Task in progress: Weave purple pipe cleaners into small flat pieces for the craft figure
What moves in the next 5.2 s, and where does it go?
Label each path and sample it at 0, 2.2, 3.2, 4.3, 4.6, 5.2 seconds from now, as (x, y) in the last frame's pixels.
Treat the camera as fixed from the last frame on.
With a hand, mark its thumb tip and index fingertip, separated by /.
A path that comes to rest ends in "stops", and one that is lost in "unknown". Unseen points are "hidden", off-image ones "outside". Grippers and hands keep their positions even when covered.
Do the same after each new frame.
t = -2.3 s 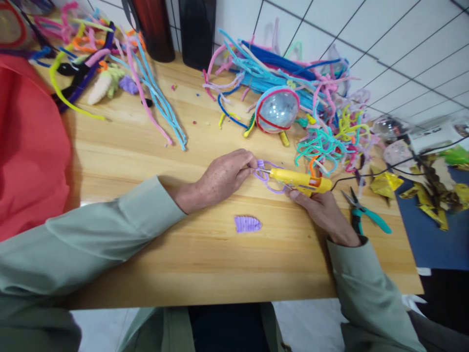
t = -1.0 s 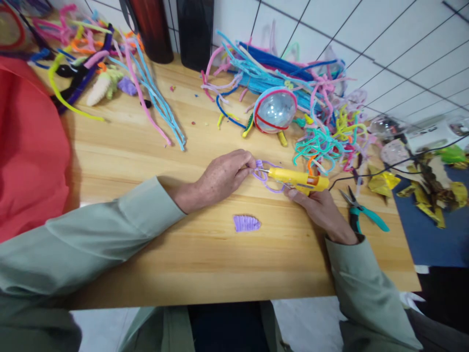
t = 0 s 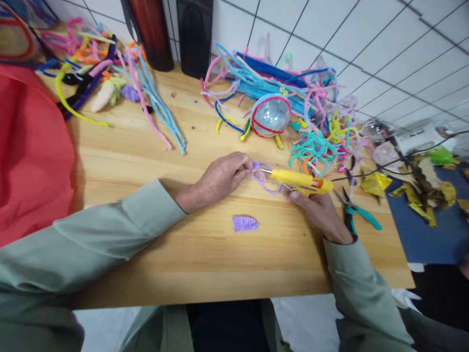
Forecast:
yellow hot glue gun: (300, 181) (388, 209) stops
left hand: (245, 170)/(249, 172) (245, 169)/(248, 172) (245, 161)/(243, 163) (249, 166)/(242, 166) stops
right hand: (286, 192)/(285, 191) (378, 212)/(362, 215) (284, 140)/(291, 121) (322, 153)/(319, 141) (392, 159)/(382, 153) (402, 151)/(401, 149)

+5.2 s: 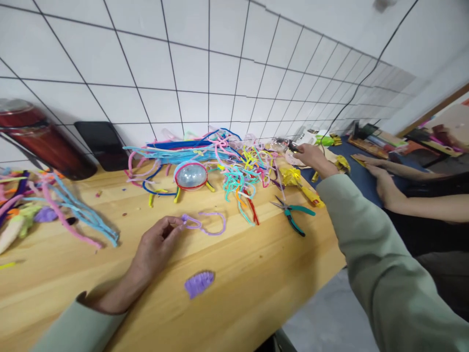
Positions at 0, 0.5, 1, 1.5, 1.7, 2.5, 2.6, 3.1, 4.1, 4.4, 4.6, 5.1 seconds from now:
right hand: (294, 155)/(294, 153) (239, 220)/(232, 215) (230, 216)/(227, 217) (227, 231)/(222, 232) (249, 212)/(248, 215) (213, 264)/(211, 265) (226, 242)/(222, 244) (255, 182)/(253, 185) (238, 188)/(230, 178) (237, 195)/(230, 194) (238, 193)/(235, 196) (262, 178)/(260, 181)

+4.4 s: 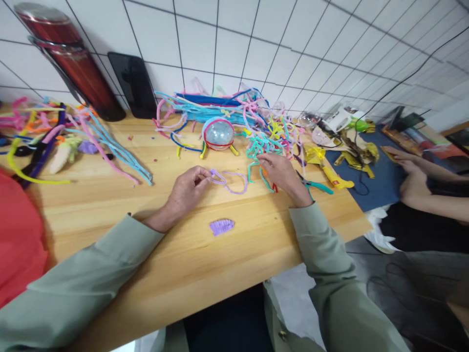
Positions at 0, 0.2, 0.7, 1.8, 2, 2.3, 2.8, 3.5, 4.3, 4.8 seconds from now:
right hand: (261, 161)/(253, 160) (263, 159)/(259, 162) (292, 147)/(287, 150) (255, 170)/(246, 166) (236, 182)/(230, 182) (233, 185)/(224, 184) (249, 174)/(241, 172) (233, 187)/(231, 189) (228, 191)/(228, 193) (227, 192)/(225, 196)

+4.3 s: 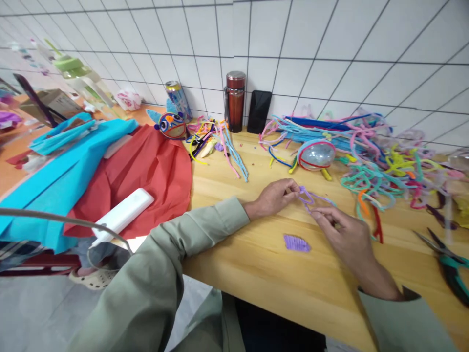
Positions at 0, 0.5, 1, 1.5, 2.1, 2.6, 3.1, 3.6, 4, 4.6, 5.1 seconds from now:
right hand: (318, 213)/(314, 215) (315, 214)/(310, 218) (327, 218)/(313, 214) (330, 228)/(323, 227) (315, 231)/(310, 235) (399, 209)/(387, 210) (441, 202)/(422, 193) (465, 214)/(437, 201) (398, 203)/(376, 196) (389, 203)/(372, 203) (393, 198)/(378, 191)

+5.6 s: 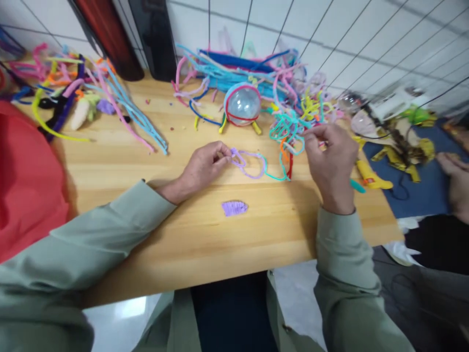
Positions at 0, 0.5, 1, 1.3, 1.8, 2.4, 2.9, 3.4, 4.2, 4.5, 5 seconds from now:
purple pipe cleaner loop: (248, 162) (246, 161) (235, 149) (238, 151) (241, 158) (241, 160) (238, 161) (235, 156) (239, 160) stops
left hand: (231, 159)/(230, 160) (226, 153)/(226, 154) (222, 148)/(222, 150) (225, 152)/(226, 153) (227, 158)/(231, 159) (234, 160)/(232, 162) (238, 156)/(231, 159) (240, 152)/(230, 148) (241, 158)/(232, 156) stops
right hand: (309, 134)/(302, 139) (297, 141)/(291, 143) (241, 168)/(239, 168) (251, 160)/(246, 162) (251, 154)/(247, 157) (245, 154)/(246, 158) (249, 154)/(250, 157) (246, 154)/(244, 154) (246, 156)/(249, 156) stops

